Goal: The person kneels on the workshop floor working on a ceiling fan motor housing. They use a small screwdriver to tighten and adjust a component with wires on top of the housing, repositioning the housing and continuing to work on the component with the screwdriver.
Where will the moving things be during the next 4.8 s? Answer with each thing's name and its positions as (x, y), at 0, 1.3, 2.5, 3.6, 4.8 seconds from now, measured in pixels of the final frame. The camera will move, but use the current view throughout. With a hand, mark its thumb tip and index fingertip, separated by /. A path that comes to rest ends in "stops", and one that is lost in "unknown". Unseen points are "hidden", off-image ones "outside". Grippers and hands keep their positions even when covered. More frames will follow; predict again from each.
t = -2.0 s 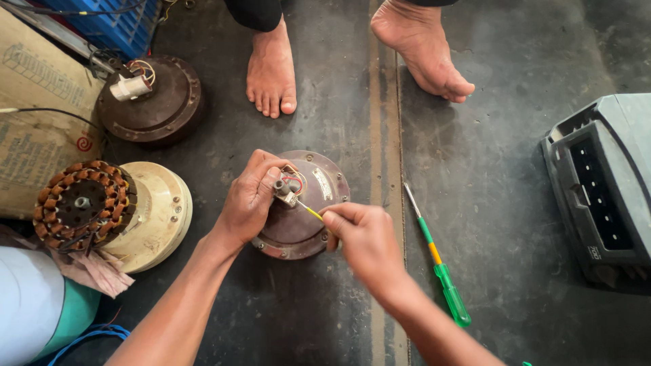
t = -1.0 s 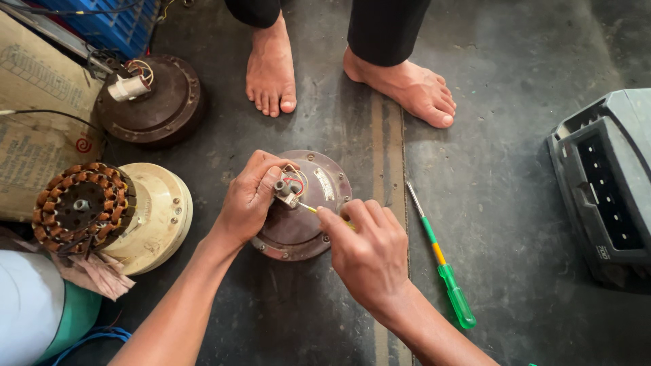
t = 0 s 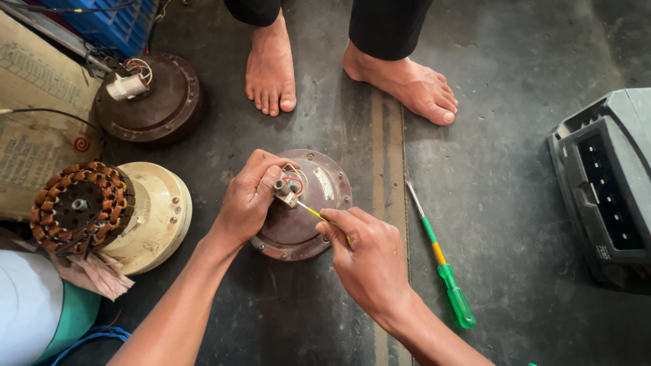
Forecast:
right hand: (319, 226)/(322, 212) (323, 220)/(321, 217) (326, 229)/(328, 208) (327, 211)/(318, 214) (322, 215)/(315, 227)

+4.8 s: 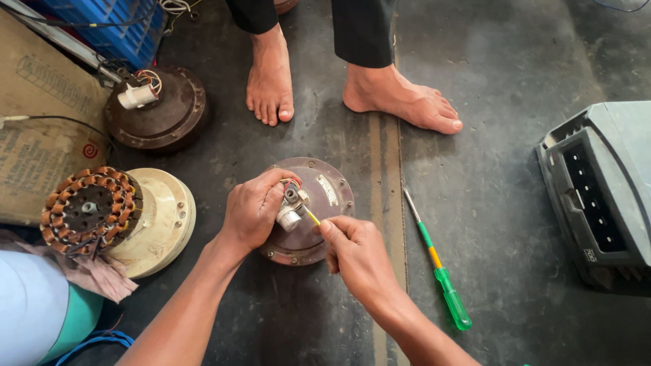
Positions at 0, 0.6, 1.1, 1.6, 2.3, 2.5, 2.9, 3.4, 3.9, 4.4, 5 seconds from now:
brown fan motor housing with label: (302, 210) (302, 210) (304, 211) (306, 211) (304, 211) (304, 216) (304, 221) (303, 205) (303, 194) (313, 199) (321, 202)
small yellow screwdriver: (320, 226) (318, 230) (316, 232) (318, 244) (362, 261) (362, 267) (359, 275) (312, 308) (381, 281) (428, 220) (394, 193)
left hand: (282, 185)/(296, 181) (280, 183)/(293, 180) (278, 186)/(292, 181) (282, 186)/(292, 181) (279, 186)/(286, 177) (281, 195)/(284, 184) (282, 227)/(276, 196) (256, 201)/(252, 186) (259, 202)/(247, 179) (259, 183)/(280, 194) (261, 182)/(282, 192)
right hand: (321, 223)/(314, 235) (318, 231)/(322, 227) (310, 236)/(312, 236) (307, 246)/(309, 247) (351, 272)/(359, 251) (359, 277)/(360, 242) (368, 296)/(359, 260) (324, 321)/(310, 293) (377, 289)/(378, 263) (418, 224)/(420, 211) (393, 197)/(395, 181)

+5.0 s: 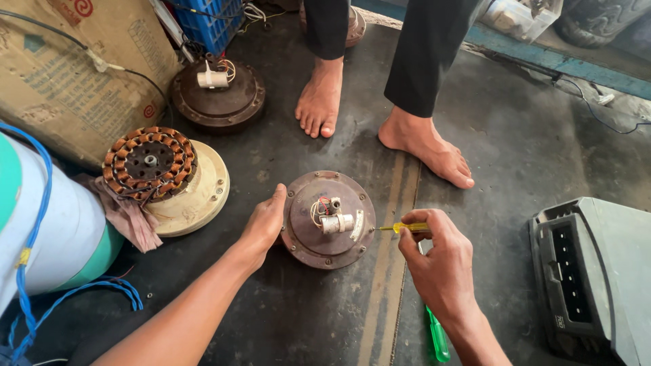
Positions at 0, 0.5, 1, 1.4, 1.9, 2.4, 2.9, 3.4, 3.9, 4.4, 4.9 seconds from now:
brown fan motor housing with label: (328, 220) (327, 219) (330, 220) (334, 220) stops
small yellow screwdriver: (405, 228) (391, 220) (399, 224) (401, 229) (401, 235) (396, 234) (399, 236) (393, 233) (392, 234) (388, 236) (388, 237)
left hand: (281, 186)/(293, 200) (283, 185)/(293, 195) (287, 187)/(299, 197) (291, 184)/(300, 195) (299, 185)/(307, 198) (302, 187)/(311, 202) (302, 186)/(310, 200) (301, 185)/(310, 198) (301, 185)/(311, 202) (297, 186)/(306, 195) (297, 186)/(310, 196)
right hand: (403, 231)/(408, 218) (387, 225)/(384, 214) (391, 229)/(394, 218) (391, 235)/(399, 212) (403, 235)/(420, 229) (397, 234)/(412, 228) (404, 241)/(415, 236) (413, 243)/(406, 236) (413, 248)/(407, 238) (409, 243)/(394, 231) (403, 240)/(403, 226)

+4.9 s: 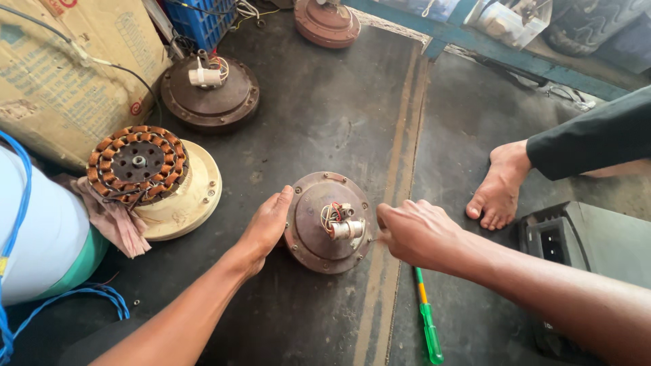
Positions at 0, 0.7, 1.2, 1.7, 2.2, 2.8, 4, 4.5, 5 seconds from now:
small yellow screwdriver: (379, 240) (383, 239) (376, 258) stops
right hand: (393, 243)/(394, 228) (393, 236)/(392, 234) (390, 267)/(385, 257) (391, 265)/(385, 261) (398, 262)/(387, 248) (396, 263)/(386, 249) (395, 263)/(386, 247) (383, 255)/(388, 247) (388, 268)/(397, 264)

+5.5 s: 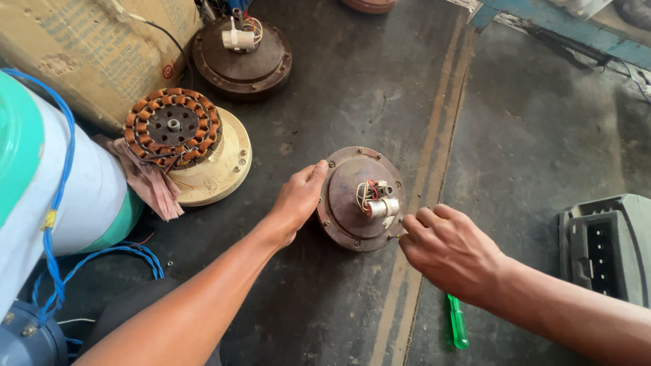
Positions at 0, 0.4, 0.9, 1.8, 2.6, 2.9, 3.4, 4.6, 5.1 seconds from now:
brown fan motor housing with label: (360, 198) (357, 198) (348, 204) (352, 205) (360, 208) stops
small yellow screwdriver: (401, 236) (419, 242) (409, 237) (411, 238) (411, 242) stops
left hand: (322, 163)/(328, 172) (321, 163)/(323, 158) (302, 165)/(287, 194) (314, 166)/(309, 190) (329, 170)/(312, 195) (333, 173)/(313, 191) (320, 158)/(320, 187) (332, 166)/(316, 202) (332, 166)/(316, 203)
right hand: (422, 251)/(417, 241) (418, 224)/(411, 225) (418, 252)/(410, 234) (430, 252)/(408, 234) (435, 254)/(423, 244) (415, 246)/(421, 245) (434, 255)/(430, 248) (435, 264)/(419, 251) (439, 264)/(423, 251)

